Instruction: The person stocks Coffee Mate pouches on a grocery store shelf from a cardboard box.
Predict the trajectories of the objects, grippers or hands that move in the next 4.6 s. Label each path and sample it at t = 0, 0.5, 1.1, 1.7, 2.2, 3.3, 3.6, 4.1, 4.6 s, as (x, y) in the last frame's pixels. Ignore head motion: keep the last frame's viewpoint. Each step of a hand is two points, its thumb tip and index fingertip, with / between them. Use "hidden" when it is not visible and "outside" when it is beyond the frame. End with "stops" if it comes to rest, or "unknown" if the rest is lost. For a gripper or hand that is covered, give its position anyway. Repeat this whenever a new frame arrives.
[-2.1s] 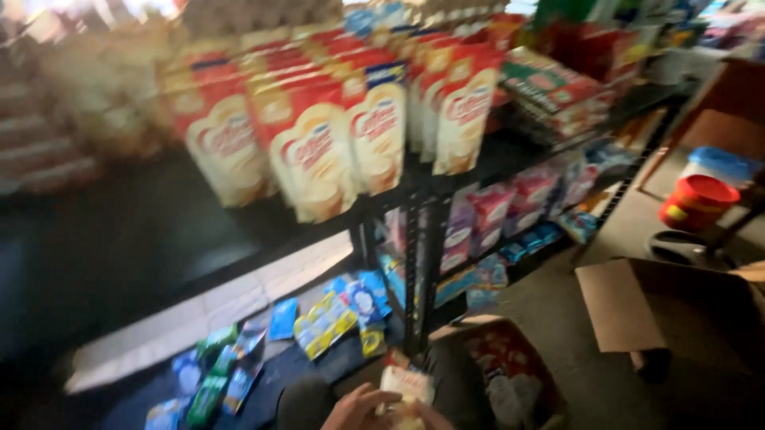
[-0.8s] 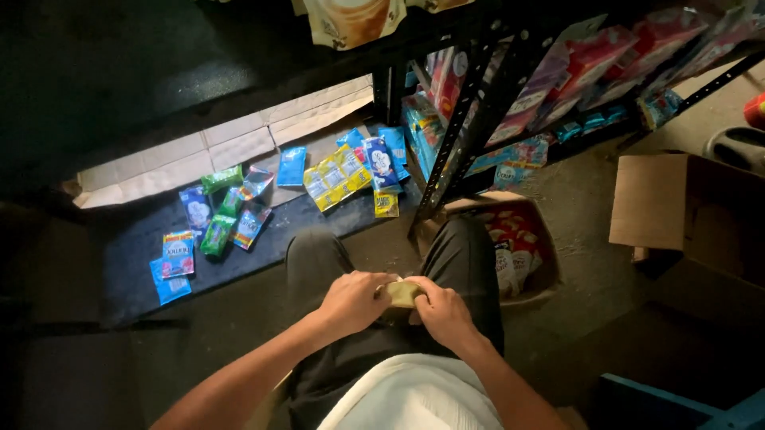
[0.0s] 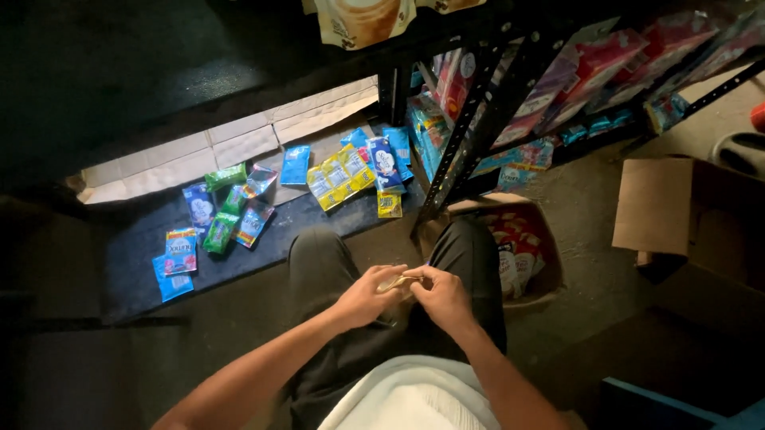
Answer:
Coffee Mate pouch with blue SAVE banner: (397, 287) (402, 287) (402, 287) (386, 266) (402, 261) (186, 34) outside outside outside
left hand: (400, 294)/(403, 268) (390, 297)/(397, 279) (388, 293)/(391, 283) (381, 247)/(391, 243) (401, 267)/(397, 240) (226, 113)/(185, 115) outside outside outside
right hand: (413, 283)/(407, 273) (416, 286)/(410, 276) (423, 282)/(415, 272) (411, 332)/(403, 326) (408, 302)/(409, 270) (421, 282)/(415, 274) (409, 283)/(404, 275) stops

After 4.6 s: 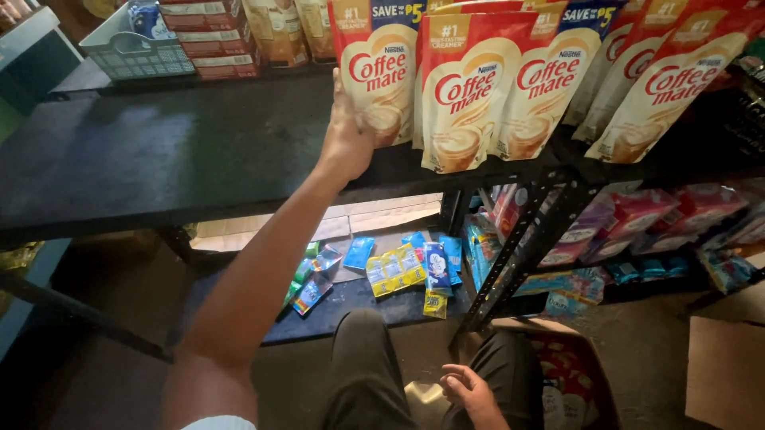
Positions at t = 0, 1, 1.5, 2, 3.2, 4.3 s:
red and cream Coffee Mate pouch: hidden hidden hidden hidden (529, 333) (458, 352)
left hand: (366, 123)/(332, 66) (502, 395)/(524, 370) (404, 353)/(411, 344) (387, 364)/(394, 359) (523, 355)/(513, 319) (444, 336)/(454, 339)
right hand: (450, 375)/(444, 368) (561, 383)/(524, 365) (560, 386)/(562, 383) (533, 384)/(534, 385) (549, 345)/(543, 332) (475, 379)/(476, 362)

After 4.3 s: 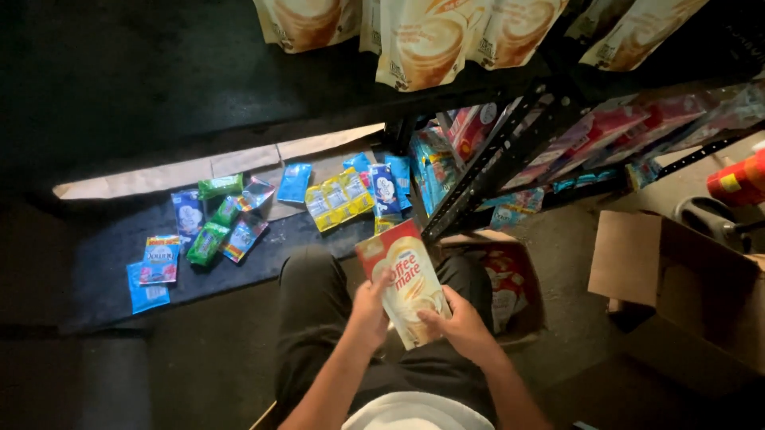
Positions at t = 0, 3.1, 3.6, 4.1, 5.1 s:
red and cream Coffee Mate pouch: (404, 284) outside outside outside outside
left hand: (389, 270)/(399, 270) (331, 10)/outside (344, 29)/outside (347, 30)/outside (339, 43)/outside

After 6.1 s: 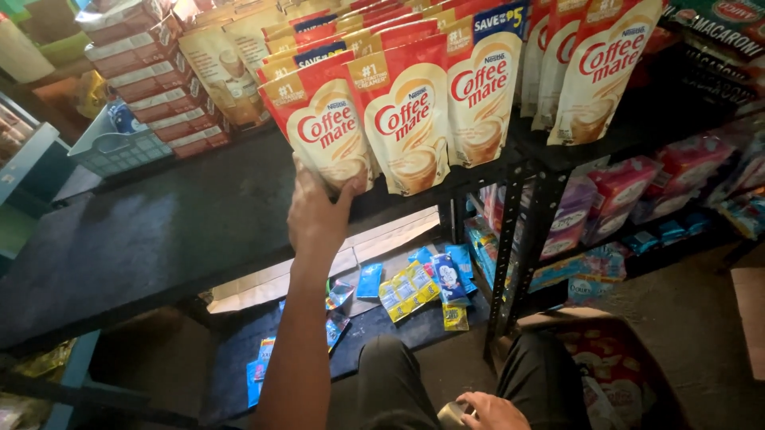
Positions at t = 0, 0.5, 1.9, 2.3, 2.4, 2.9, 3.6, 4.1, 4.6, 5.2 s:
red and cream Coffee Mate pouch: hidden hidden hidden hidden hidden (581, 381) (594, 373) (604, 339) (517, 357) (488, 368)
left hand: (356, 183)/(294, 157) (372, 233)/(313, 202) unknown
right hand: (465, 418)/(461, 401) (463, 410)/(460, 394) (573, 358)/(588, 348) (564, 383)/(571, 386) (565, 384)/(569, 387) (572, 367)/(581, 360) (590, 371)/(590, 375) (612, 360)/(615, 353) (555, 368)/(546, 356) (504, 376)/(488, 367)

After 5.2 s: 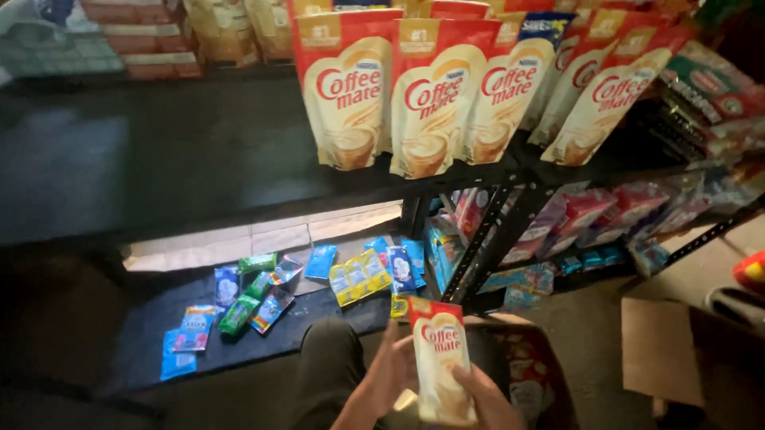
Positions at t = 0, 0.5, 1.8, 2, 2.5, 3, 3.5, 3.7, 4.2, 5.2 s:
red and cream Coffee Mate pouch: (442, 361) (424, 383) (418, 344) (411, 318) (304, 142) (332, 113) (329, 106) (325, 109) (336, 103) (335, 108)
left hand: (398, 326)/(437, 339) (397, 343)/(402, 357) (417, 345)/(422, 340) (418, 356)/(412, 331) (329, 194)/(317, 171) (324, 157)/(313, 126) (320, 154)/(307, 130) (318, 154)/(305, 132) (361, 175)/(286, 106) (370, 201)/(297, 152)
right hand: (455, 370)/(438, 360) (447, 393)/(426, 390) (424, 398)/(420, 372) (418, 367)/(418, 342) (408, 372)/(408, 350) (398, 409)/(396, 391) (400, 409)/(397, 393) (401, 410)/(397, 394) (404, 387)/(403, 364) (487, 331)/(498, 305)

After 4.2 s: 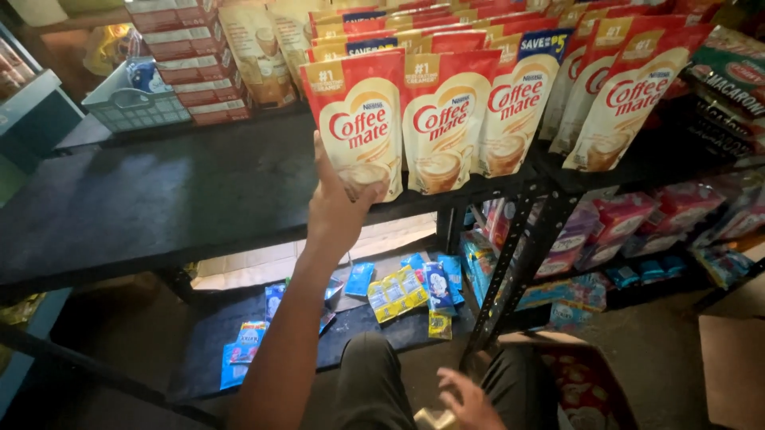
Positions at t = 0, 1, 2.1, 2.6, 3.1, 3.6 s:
red and cream Coffee Mate pouch: hidden hidden hidden (591, 385) (599, 386) (585, 352)
left hand: (379, 186)/(309, 134) (390, 210)/(321, 171) (391, 338)/(380, 320) (398, 335)/(387, 316) (406, 328)/(395, 307) (452, 345)/(456, 312)
right hand: (444, 397)/(441, 373) (526, 338)/(536, 311) (558, 364)/(566, 362) (575, 376)/(576, 384) (573, 375)/(574, 386) (573, 358)/(576, 355)

